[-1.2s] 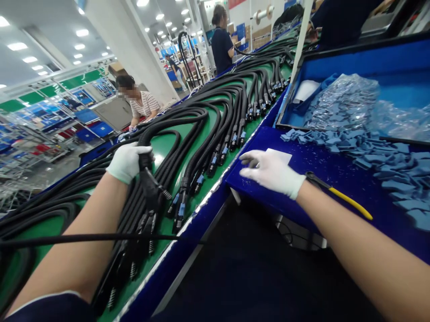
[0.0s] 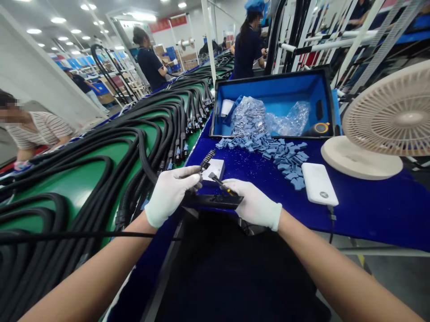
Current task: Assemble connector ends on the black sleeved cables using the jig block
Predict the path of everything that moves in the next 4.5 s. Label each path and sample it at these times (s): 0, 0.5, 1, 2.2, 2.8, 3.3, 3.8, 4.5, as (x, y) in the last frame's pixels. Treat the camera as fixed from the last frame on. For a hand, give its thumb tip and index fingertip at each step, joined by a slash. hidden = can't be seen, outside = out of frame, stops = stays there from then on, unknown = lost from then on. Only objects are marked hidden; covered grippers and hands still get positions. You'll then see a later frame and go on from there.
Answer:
yellow and black cutting pliers: (223, 186) (220, 187) (226, 191) (246, 183) stops
black sleeved cable: (152, 177) (154, 174) (160, 180) (164, 186) (168, 174) (150, 132) (171, 111) (182, 114)
small blue plastic clip: hidden hidden hidden hidden hidden hidden (241, 143) (205, 159)
left hand: (201, 175)/(201, 169) (204, 181)/(204, 175) (220, 168)/(221, 163) (229, 192)/(239, 188) (223, 196)/(220, 191) (182, 148)/(182, 149) (197, 140)/(195, 137) (202, 144)/(201, 143)
right hand: (233, 200)/(217, 195) (227, 205)/(212, 194) (226, 200)/(219, 183) (234, 202)/(234, 169) (234, 196)/(231, 178) (244, 147)/(248, 143) (240, 145)/(238, 141) (206, 165)/(207, 166)

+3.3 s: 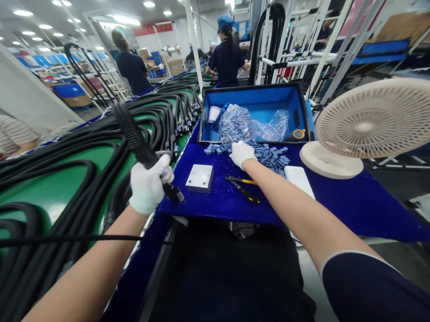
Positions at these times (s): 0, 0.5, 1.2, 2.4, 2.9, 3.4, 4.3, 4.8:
yellow and black cutting pliers: (242, 187) (242, 187) (242, 187) (242, 187) (242, 187) (242, 187) (209, 189) (214, 186)
black sleeved cable: (136, 140) (159, 119) (170, 122) (93, 234) hidden hidden hidden hidden
black sleeved cable: hidden hidden hidden hidden (44, 187) (129, 205) (142, 183) (145, 180)
small blue plastic clip: hidden (229, 149) (194, 166) (80, 314) hidden hidden hidden hidden
left hand: (171, 156)/(170, 156) (186, 147)/(184, 144) (191, 151)/(190, 149) (89, 252)/(85, 243) (67, 193)/(74, 188) (182, 208)/(187, 202) (198, 185)/(201, 180) (206, 168)/(209, 165)
right hand: (232, 153)/(236, 149) (228, 151)/(227, 147) (196, 171)/(197, 173) (193, 180)/(193, 178) (143, 251)/(135, 210) (221, 205)/(228, 201) (215, 206)/(203, 199) (219, 199)/(214, 188)

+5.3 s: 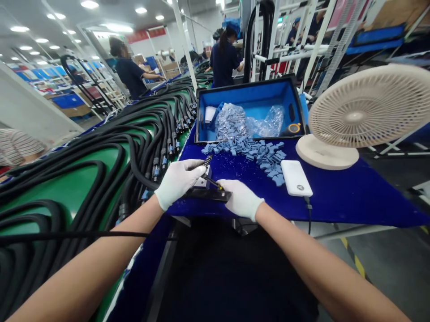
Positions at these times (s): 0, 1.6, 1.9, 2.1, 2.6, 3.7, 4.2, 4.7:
black sleeved cable: (144, 181) (152, 182) (149, 143) (147, 121) (165, 128) (94, 233) (104, 225) hidden
small blue plastic clip: hidden hidden hidden hidden (201, 159) (75, 297) (73, 297) hidden
left hand: (207, 167)/(208, 162) (175, 181)/(186, 183) unknown

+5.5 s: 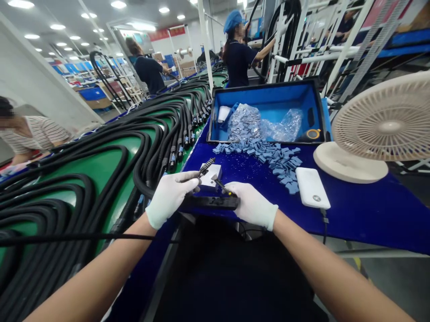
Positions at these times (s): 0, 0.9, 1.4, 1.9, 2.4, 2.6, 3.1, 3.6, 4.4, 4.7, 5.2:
yellow and black cutting pliers: (225, 189) (224, 193) (223, 192) (264, 190) stops
black sleeved cable: (142, 187) (150, 185) (155, 184) (156, 178) (157, 190) (155, 192) (143, 170) (167, 115) (177, 120) (121, 140) (107, 225)
small blue plastic clip: hidden hidden hidden hidden hidden hidden hidden hidden (195, 165) (150, 193) (81, 309)
left hand: (201, 180)/(201, 175) (216, 170)/(218, 164) (215, 173)/(217, 166) (220, 180)/(224, 170) (228, 200)/(235, 196) (224, 204)/(230, 169) (175, 173)/(177, 170) (195, 144)/(194, 141) (199, 148)/(198, 146) (139, 161)/(137, 155) (113, 245)/(107, 239)
right hand: (233, 201)/(227, 202) (225, 200)/(222, 193) (223, 198)/(221, 198) (229, 205)/(228, 186) (230, 212)/(223, 182) (230, 210)/(223, 181) (211, 175)/(209, 176) (213, 157)/(213, 154) (194, 171)/(204, 171) (197, 175)/(201, 174) (200, 178)/(200, 176)

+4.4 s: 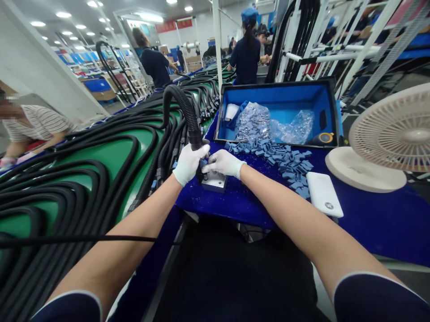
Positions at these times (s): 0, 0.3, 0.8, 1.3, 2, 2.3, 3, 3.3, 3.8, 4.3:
yellow and black cutting pliers: (281, 195) (281, 195) (281, 195) (281, 195) (258, 189) (249, 189) (237, 198) (237, 195) (246, 187) (267, 192)
black sleeved cable: (189, 116) (132, 135) (113, 220) hidden hidden hidden hidden hidden hidden hidden
black sleeved cable: hidden hidden hidden (2, 183) (153, 196) (155, 189) (161, 181) (163, 181) (165, 178) (174, 182)
small blue plastic clip: (204, 164) (159, 191) (87, 302) hidden hidden hidden hidden hidden hidden hidden
left hand: (210, 147)/(209, 144) (149, 158)/(147, 151) (118, 240)/(113, 233) (35, 186)/(28, 187) (207, 200)/(208, 193) (212, 182)/(210, 176) (222, 177)/(227, 175) (229, 175)/(229, 169) (228, 169)/(229, 166) (238, 194)/(246, 187)
right hand: (203, 170)/(213, 171) (206, 174)/(209, 173) (208, 177)/(208, 175) (171, 218)/(165, 191) (251, 203)/(260, 198) (256, 199)/(251, 199) (239, 206)/(234, 204) (236, 203)/(234, 199) (249, 200)/(245, 194) (241, 203)/(241, 186)

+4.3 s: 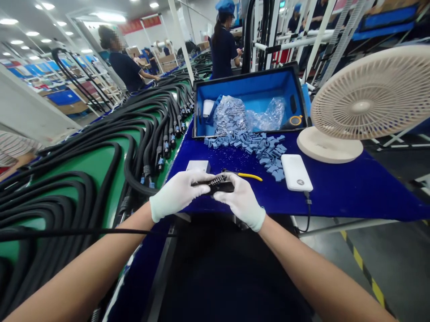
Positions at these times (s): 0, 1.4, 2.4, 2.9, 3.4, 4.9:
yellow and black cutting pliers: (245, 177) (245, 177) (245, 177) (245, 177) (245, 177) (199, 185)
black sleeved cable: (140, 187) (124, 124) (159, 116) (109, 214) (110, 214) hidden
black sleeved cable: hidden hidden hidden hidden (11, 257) (122, 187)
small blue plastic clip: hidden hidden (180, 163) (99, 262) (95, 273) hidden
left hand: (209, 187)/(219, 179) (164, 144)/(163, 141) (183, 146)/(184, 145) (99, 231)/(101, 226) (28, 257)/(34, 256) (186, 180)/(187, 174)
right hand: (216, 196)/(216, 179) (236, 145)/(236, 145) (180, 170)/(191, 171) (189, 176)/(188, 174) (178, 182)/(176, 178) (208, 202)/(191, 202)

